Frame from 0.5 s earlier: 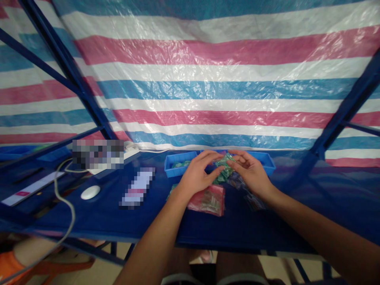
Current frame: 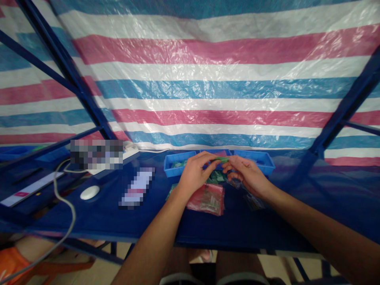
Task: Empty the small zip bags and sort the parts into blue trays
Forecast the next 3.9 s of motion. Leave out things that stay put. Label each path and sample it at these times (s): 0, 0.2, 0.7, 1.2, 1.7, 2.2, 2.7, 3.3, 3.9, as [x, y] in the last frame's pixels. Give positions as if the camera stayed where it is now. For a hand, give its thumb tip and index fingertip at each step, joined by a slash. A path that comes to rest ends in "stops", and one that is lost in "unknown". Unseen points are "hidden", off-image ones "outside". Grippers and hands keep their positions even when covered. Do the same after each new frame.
small green zip bag: [221, 160] [222, 158] [222, 160] [226, 165] [188, 151] hidden hidden hidden hidden
left hand: [219, 163]/[222, 160] [223, 166]/[222, 152] [221, 165]/[223, 159] [228, 179]/[229, 168] [187, 152]/[183, 141] [180, 159]/[178, 159] [209, 160]/[211, 157] [223, 174]/[223, 156] [221, 167]/[222, 153]
right hand: [230, 160]/[225, 164] [228, 162]/[230, 168] [230, 159]/[227, 155] [230, 161]/[228, 157] [233, 155]/[227, 162] [220, 184]/[213, 182] [224, 174]/[219, 173] [227, 166]/[226, 159] [228, 163]/[229, 170]

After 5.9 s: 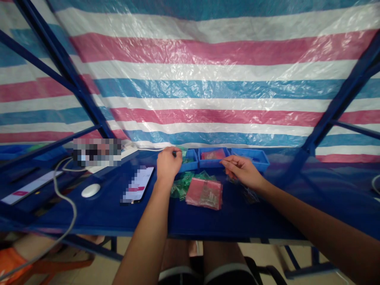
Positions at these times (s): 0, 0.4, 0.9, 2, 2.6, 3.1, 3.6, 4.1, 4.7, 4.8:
pink zip bag of metal parts: [204, 193] [204, 193] [204, 194] [211, 179] [216, 163] [221, 162] [217, 162] [217, 163] [215, 157] [215, 155]
left hand: [179, 153]/[182, 153] [186, 158]/[186, 160] [203, 155]/[204, 157] [216, 170]/[216, 163] [213, 166]/[213, 153] [219, 166]/[219, 160] [215, 159]/[217, 158] [216, 158]/[217, 157] [213, 157]/[215, 158] [212, 156]/[215, 157]
right hand: [224, 163]/[222, 165] [216, 190]/[210, 179] [215, 181]/[212, 175] [218, 170]/[219, 166] [221, 165]/[221, 165] [224, 160]/[227, 161] [224, 162]/[227, 153] [224, 163]/[226, 163] [229, 155]/[228, 152] [227, 156]/[231, 144]

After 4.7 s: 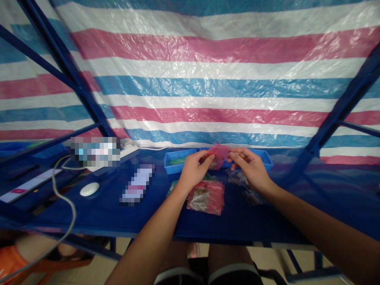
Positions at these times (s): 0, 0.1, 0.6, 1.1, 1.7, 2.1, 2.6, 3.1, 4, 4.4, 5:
pink zip bag of metal parts: [218, 156] [219, 154] [227, 135] [221, 155] [215, 143] [215, 152] [212, 154] [212, 154] [212, 154] hidden hidden
pink zip bag of metal parts: [206, 197] [206, 197] [206, 197] [206, 197] [206, 197] [206, 197] [206, 197] [206, 197] [210, 187] [219, 167] [222, 164]
left hand: [215, 156]/[217, 157] [214, 155]/[217, 156] [204, 149]/[203, 145] [211, 152]/[207, 141] [199, 147]/[197, 142] [198, 146]/[198, 143] [200, 148]/[200, 145] [201, 148]/[203, 147] [208, 152]/[210, 152] [221, 164]/[220, 162] [216, 163]/[217, 159]
right hand: [232, 154]/[230, 151] [230, 155]/[234, 144] [225, 131]/[228, 138] [212, 146]/[211, 150] [222, 143]/[221, 135] [221, 151]/[218, 150] [219, 156]/[220, 153] [213, 185]/[207, 174] [218, 173]/[218, 173] [227, 161]/[226, 155] [226, 163]/[226, 160]

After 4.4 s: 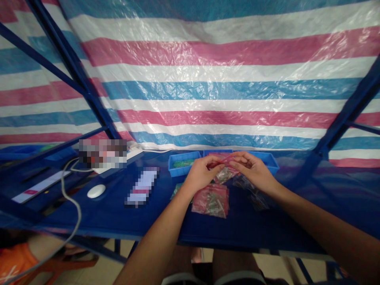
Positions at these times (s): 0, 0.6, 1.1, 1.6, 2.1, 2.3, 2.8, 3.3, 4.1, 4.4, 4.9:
pink zip bag of metal parts: [224, 170] [227, 168] [226, 166] [222, 163] [226, 167] [226, 166] [227, 160] [231, 164] [233, 170] [234, 170] [227, 173]
left hand: [226, 167]/[225, 165] [221, 166]/[221, 162] [221, 163]/[220, 155] [220, 160]/[223, 157] [222, 164]/[221, 158] [219, 165]/[220, 156] [223, 163]/[227, 161] [230, 171]/[228, 158] [229, 165]/[224, 150] stops
right hand: [232, 164]/[231, 158] [231, 166]/[231, 163] [234, 162]/[236, 162] [236, 158]/[235, 153] [230, 168]/[232, 165] [229, 168]/[233, 168] [237, 158]/[234, 156] [238, 158]/[235, 157] [233, 166]/[233, 163] [236, 161]/[238, 162] [232, 166]/[228, 159]

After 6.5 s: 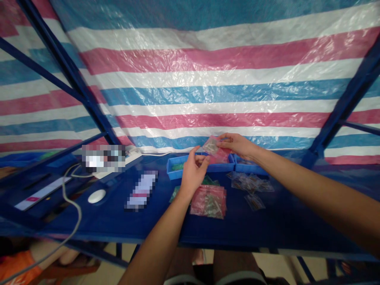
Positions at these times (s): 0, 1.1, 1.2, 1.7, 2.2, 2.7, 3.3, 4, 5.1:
pink zip bag of metal parts: [216, 150] [214, 160] stops
pile of small clear zip bags: [252, 185] [252, 185] [252, 185] [246, 186] [234, 184] stops
left hand: [210, 158]/[202, 147] [209, 169]/[208, 167] [209, 169]/[208, 167] [211, 169]/[210, 168] [211, 168]/[210, 167] [222, 171]/[226, 164] [224, 171]/[226, 168] [224, 172]/[227, 164] [224, 176]/[226, 158]
right hand: [217, 146]/[217, 141] [218, 173]/[211, 166] [225, 173]/[216, 164] [266, 221]/[251, 186] [236, 193]/[223, 180] [226, 173]/[223, 169] [230, 171]/[227, 170] [230, 173]/[228, 170] [229, 175]/[226, 167]

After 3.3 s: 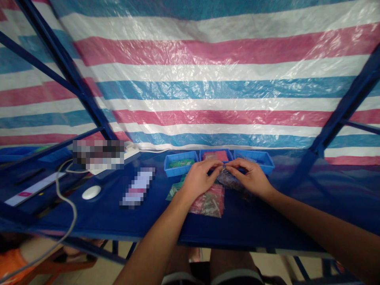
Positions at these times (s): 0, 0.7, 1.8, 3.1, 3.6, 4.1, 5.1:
small clear zip bag: [224, 168] [226, 168] [225, 169] [230, 168] [225, 164] [241, 159] hidden
left hand: [223, 169]/[225, 166] [223, 170]/[226, 162] [223, 174]/[226, 155] [219, 171]/[230, 168] [225, 170]/[229, 167] [223, 167]/[226, 160] [227, 174]/[228, 164]
right hand: [229, 169]/[226, 168] [229, 171]/[227, 168] [228, 173]/[225, 165] [229, 169]/[231, 163] [229, 169]/[225, 160] [245, 159]/[242, 158] [233, 168]/[231, 169]

